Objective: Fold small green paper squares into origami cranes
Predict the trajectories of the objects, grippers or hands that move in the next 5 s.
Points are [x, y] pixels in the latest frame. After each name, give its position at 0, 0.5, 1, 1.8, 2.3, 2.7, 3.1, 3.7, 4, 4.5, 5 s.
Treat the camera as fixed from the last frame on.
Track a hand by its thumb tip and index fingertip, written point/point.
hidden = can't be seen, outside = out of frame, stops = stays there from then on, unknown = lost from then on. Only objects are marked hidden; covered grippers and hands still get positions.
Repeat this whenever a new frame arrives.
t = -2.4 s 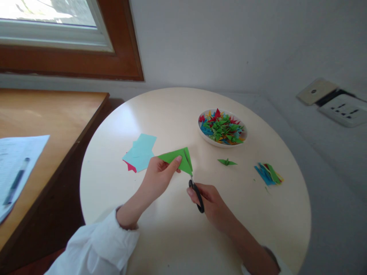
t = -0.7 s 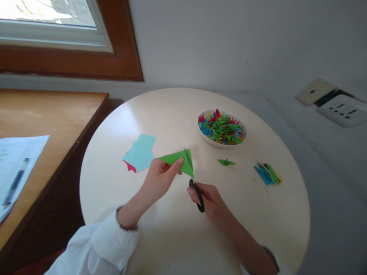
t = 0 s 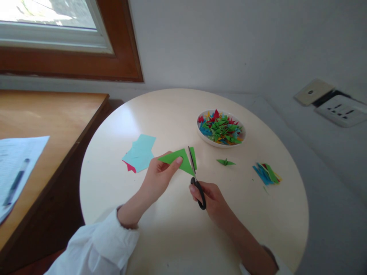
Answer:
green origami paper: [178, 157] [175, 156] [174, 154] [172, 153] [176, 155] [178, 157] [178, 158] [181, 166] [185, 168] [184, 167] [183, 165]
black-handled scissors: [196, 180] [196, 180] [203, 171] [194, 155] [191, 146] stops
thin green paper strip: [194, 157] [189, 152] [182, 159] [179, 163] [182, 165] [182, 163] [182, 165] [186, 172] [210, 175] [254, 169] [259, 166]
left hand: [184, 158]/[184, 165] [177, 152]/[187, 153] [176, 153]/[183, 152] [176, 151]/[180, 152] [174, 151]/[178, 153] [178, 153]/[182, 154] [177, 155]/[182, 156] [182, 160]/[185, 165] [187, 167]/[189, 168] [185, 169]/[184, 171] [177, 158]/[182, 166]
right hand: [189, 184]/[199, 200] [191, 182]/[198, 201] [195, 175]/[203, 188] [198, 162]/[199, 163] [185, 158]/[186, 156] [185, 164]/[187, 165] [186, 167]/[185, 165] [188, 172]/[187, 172] [213, 183]/[212, 183] [253, 171]/[253, 173] [263, 172]/[261, 172]

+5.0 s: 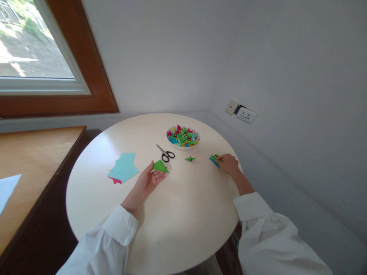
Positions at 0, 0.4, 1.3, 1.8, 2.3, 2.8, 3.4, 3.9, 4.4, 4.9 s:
green origami paper: [160, 167] [161, 168] [165, 176] [167, 178] [168, 175] [168, 178] stops
left hand: [154, 163]/[159, 167] [156, 163]/[162, 168] [162, 170]/[168, 175] [164, 176]/[169, 172] [166, 176]/[164, 164] [166, 180]/[169, 174] [162, 191]/[169, 184] [164, 183]/[166, 183] stops
right hand: [218, 161]/[217, 162] [210, 156]/[208, 156] [165, 171]/[166, 173] [170, 169]/[171, 172] [174, 170]/[176, 169] [176, 181]/[166, 177] [177, 185]/[170, 185] [174, 180]/[174, 185] [174, 178]/[176, 182] [174, 177]/[177, 182]

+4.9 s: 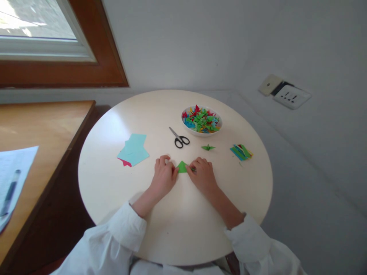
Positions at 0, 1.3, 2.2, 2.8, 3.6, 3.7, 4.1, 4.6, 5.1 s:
left hand: [176, 168]/[175, 172] [175, 169]/[179, 162] [175, 170]/[181, 164] [171, 171]/[181, 164] [173, 165]/[180, 164] [173, 166]/[181, 164] [177, 173]/[178, 157] [176, 175]/[181, 174] [176, 175]/[180, 173]
right hand: [187, 165]/[191, 171] [186, 165]/[190, 170] [200, 166]/[194, 164] [181, 180]/[177, 172] [187, 178]/[182, 171] [192, 175]/[189, 168] [189, 173]/[191, 166] [191, 177]/[187, 174] [195, 182]/[182, 172]

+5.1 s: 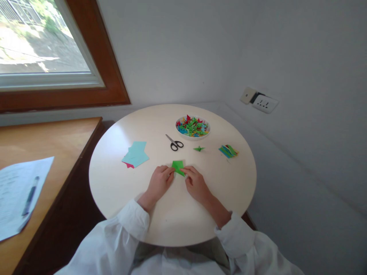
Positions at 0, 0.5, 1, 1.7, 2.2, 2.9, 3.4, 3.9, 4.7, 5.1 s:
green origami paper: [178, 167] [179, 169] [178, 169] [178, 173] [179, 172] [175, 171] [165, 161] [167, 161] [170, 166] [166, 165]
left hand: [173, 173]/[176, 172] [171, 174]/[174, 172] [173, 175]/[174, 175] [176, 177]/[173, 168] [175, 175]/[176, 175] [177, 176]/[178, 174] [166, 164]/[167, 164] [168, 166]/[167, 164] [171, 171]/[173, 167] [169, 167]/[169, 167]
right hand: [189, 178]/[178, 170] [188, 173]/[181, 170] [181, 174]/[181, 173] [180, 179]/[183, 172] [182, 176]/[181, 176] [178, 173]/[178, 175] [167, 163]/[169, 168] [170, 164]/[167, 165] [173, 168]/[171, 168] [170, 168]/[172, 168]

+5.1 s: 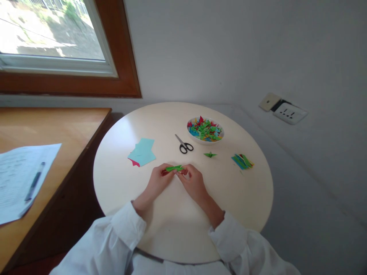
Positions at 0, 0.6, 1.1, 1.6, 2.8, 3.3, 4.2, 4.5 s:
right hand: [177, 172]/[180, 173] [181, 171]/[181, 171] [180, 170]/[183, 166] [181, 170]/[183, 165] [180, 169]/[179, 172] stops

